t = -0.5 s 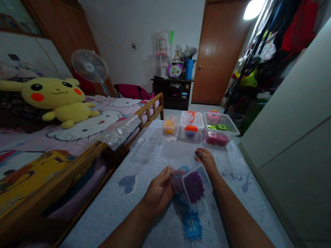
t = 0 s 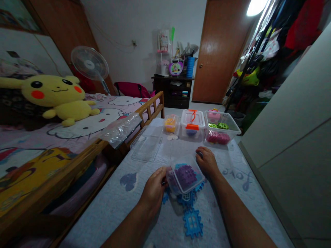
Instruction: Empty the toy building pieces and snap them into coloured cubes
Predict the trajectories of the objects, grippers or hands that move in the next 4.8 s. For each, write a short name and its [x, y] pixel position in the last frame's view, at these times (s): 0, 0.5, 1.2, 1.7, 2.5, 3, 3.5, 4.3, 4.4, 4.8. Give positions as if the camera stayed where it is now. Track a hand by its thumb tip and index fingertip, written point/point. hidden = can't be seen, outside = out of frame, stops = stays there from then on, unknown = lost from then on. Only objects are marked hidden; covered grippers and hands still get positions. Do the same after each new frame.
small open clear tub: [184, 175] [177, 166] [159, 148] [154, 104] [158, 114] stops
purple building pieces: [185, 177] [184, 177] [179, 179] [168, 179] stops
shallow clear plastic tray: [146, 147] [146, 147] [146, 147] [146, 147] [146, 147] [146, 147] [146, 147] [149, 131] [149, 130] [151, 127]
left hand: [170, 168]/[173, 171] [171, 169]/[173, 165] [145, 154]/[147, 148] [149, 110]/[148, 108] [159, 117]/[160, 118] [159, 117]/[162, 116] [151, 140]/[151, 136] [147, 140]/[153, 135] [146, 139]/[153, 134] [151, 139]/[155, 130]
right hand: [198, 155]/[195, 153] [198, 155]/[195, 152] [183, 182]/[177, 166] [185, 162]/[183, 155] [193, 154]/[190, 152] stops

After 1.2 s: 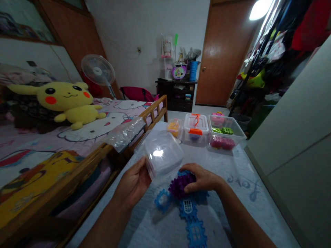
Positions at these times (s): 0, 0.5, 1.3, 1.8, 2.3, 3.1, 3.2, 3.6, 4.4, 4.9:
small open clear tub: [162, 154] [157, 109] [161, 118] stops
purple building pieces: [182, 185] [170, 183] stops
shallow clear plastic tray: [152, 151] [152, 151] [152, 151] [152, 151] [152, 151] [152, 135] [152, 134] [154, 131] [152, 135] [152, 135]
small clear box with pink latches: [174, 128] [174, 128] [174, 128] [174, 128] [174, 128] [174, 128] [174, 128] [174, 128] [175, 131] [171, 143]
small clear lid: [174, 124] [174, 124] [174, 124] [174, 124] [174, 124] [174, 124] [174, 124] [174, 124] [176, 125] [171, 139]
yellow building pieces: [173, 128] [173, 128] [173, 128] [173, 128] [173, 128] [173, 128] [173, 128] [173, 128] [177, 128] [171, 142]
left hand: [148, 159]/[150, 153] [152, 115]/[152, 113] [162, 121]/[163, 122] [162, 121]/[165, 120] [154, 144]/[155, 141] [150, 144]/[157, 139] [150, 143]/[156, 138] [154, 143]/[159, 134] [175, 124]/[174, 124] [166, 137]/[167, 141]
right hand: [186, 189]/[180, 172] [188, 168]/[185, 160] [196, 160]/[193, 157] stops

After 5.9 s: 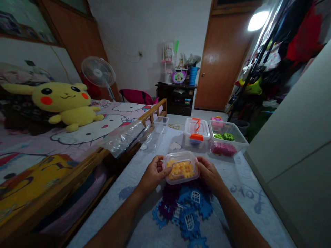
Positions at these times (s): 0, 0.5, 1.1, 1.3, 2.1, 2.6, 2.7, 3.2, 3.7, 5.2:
small clear box with pink latches: [181, 171] [181, 170] [183, 168] [182, 169] [173, 172] [163, 172] [167, 174] [186, 180] [169, 166] [177, 172]
small clear lid: [181, 167] [181, 165] [183, 165] [182, 165] [183, 171] [216, 159] [211, 160] [206, 161] [205, 161] [178, 163]
yellow building pieces: [180, 170] [180, 168] [182, 167] [181, 168] [172, 171] [163, 170] [167, 172] [193, 186] [202, 212] [202, 212]
left hand: [171, 167]/[167, 160] [167, 163]/[166, 158] [168, 169]/[170, 157] [173, 183]/[170, 153] [176, 182]/[171, 154] [162, 166]/[162, 148] [167, 171]/[166, 148] [186, 183]/[186, 153] [158, 155]/[166, 152] [171, 168]/[174, 152]
right hand: [196, 162]/[191, 159] [196, 162]/[192, 161] [197, 163]/[193, 159] [196, 162]/[192, 161] [188, 164]/[185, 165] [211, 155]/[210, 159] [210, 157]/[209, 161] [208, 161]/[206, 162] [207, 159]/[205, 161] [184, 171]/[176, 166]

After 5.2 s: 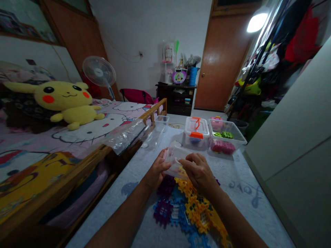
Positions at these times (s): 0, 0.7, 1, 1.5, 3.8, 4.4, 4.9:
small clear box with pink latches: [177, 167] [177, 161] [178, 158] [179, 159] [175, 127] stops
small clear lid: [179, 158] [177, 154] [179, 152] [179, 153] [175, 123] stops
clear box with orange latches: [197, 136] [197, 136] [197, 136] [197, 136] [197, 134] [193, 136] [191, 168]
clear lid with orange handle: [197, 126] [197, 126] [197, 126] [197, 126] [198, 125] [194, 127] [191, 160]
left hand: [172, 163]/[174, 149] [164, 158]/[166, 146] [171, 157]/[168, 147] [174, 159]/[171, 148] [189, 127]/[186, 130] [183, 133]/[183, 133] [166, 151]/[165, 149]
right hand: [184, 166]/[177, 162] [193, 160]/[190, 154] [193, 158]/[190, 153] [194, 157]/[192, 151] [210, 161]/[209, 159] [210, 161]/[209, 159] [226, 145]/[213, 149]

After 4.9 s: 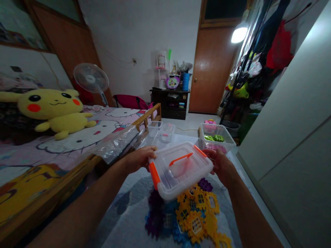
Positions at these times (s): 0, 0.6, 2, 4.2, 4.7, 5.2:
clear box with orange latches: [180, 174] [179, 171] [177, 179] [183, 185] [183, 167] [164, 155]
clear lid with orange handle: [181, 166] [180, 166] [187, 162] hidden [212, 153] [209, 150]
orange and dark purple building pieces: hidden hidden [173, 180] [182, 185] [182, 194] [182, 194]
left hand: [157, 158]/[156, 156] [161, 169]/[155, 163] [160, 170]/[159, 164] [158, 199]/[159, 204] [161, 182]/[157, 186] [151, 161]/[147, 158]
right hand: [215, 149]/[203, 153] [200, 157]/[198, 151] [197, 158]/[193, 158] unknown

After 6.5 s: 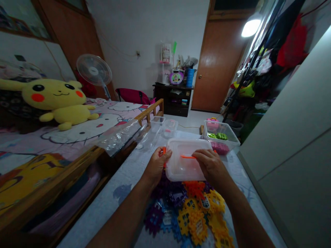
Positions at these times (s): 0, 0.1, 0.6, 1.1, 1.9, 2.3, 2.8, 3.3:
left hand: [171, 150]/[170, 150] [170, 151]/[168, 151] [167, 151]/[165, 150] [165, 154]/[165, 150] [165, 152]/[163, 149] [167, 156]/[164, 145] [170, 157]/[165, 147] [167, 152]/[164, 149]
right hand: [197, 160]/[190, 158] [202, 159]/[195, 154] [206, 154]/[203, 152] [206, 153]/[203, 152] [207, 151]/[204, 149] [205, 153]/[202, 150] [203, 155]/[202, 144] [212, 148]/[209, 142]

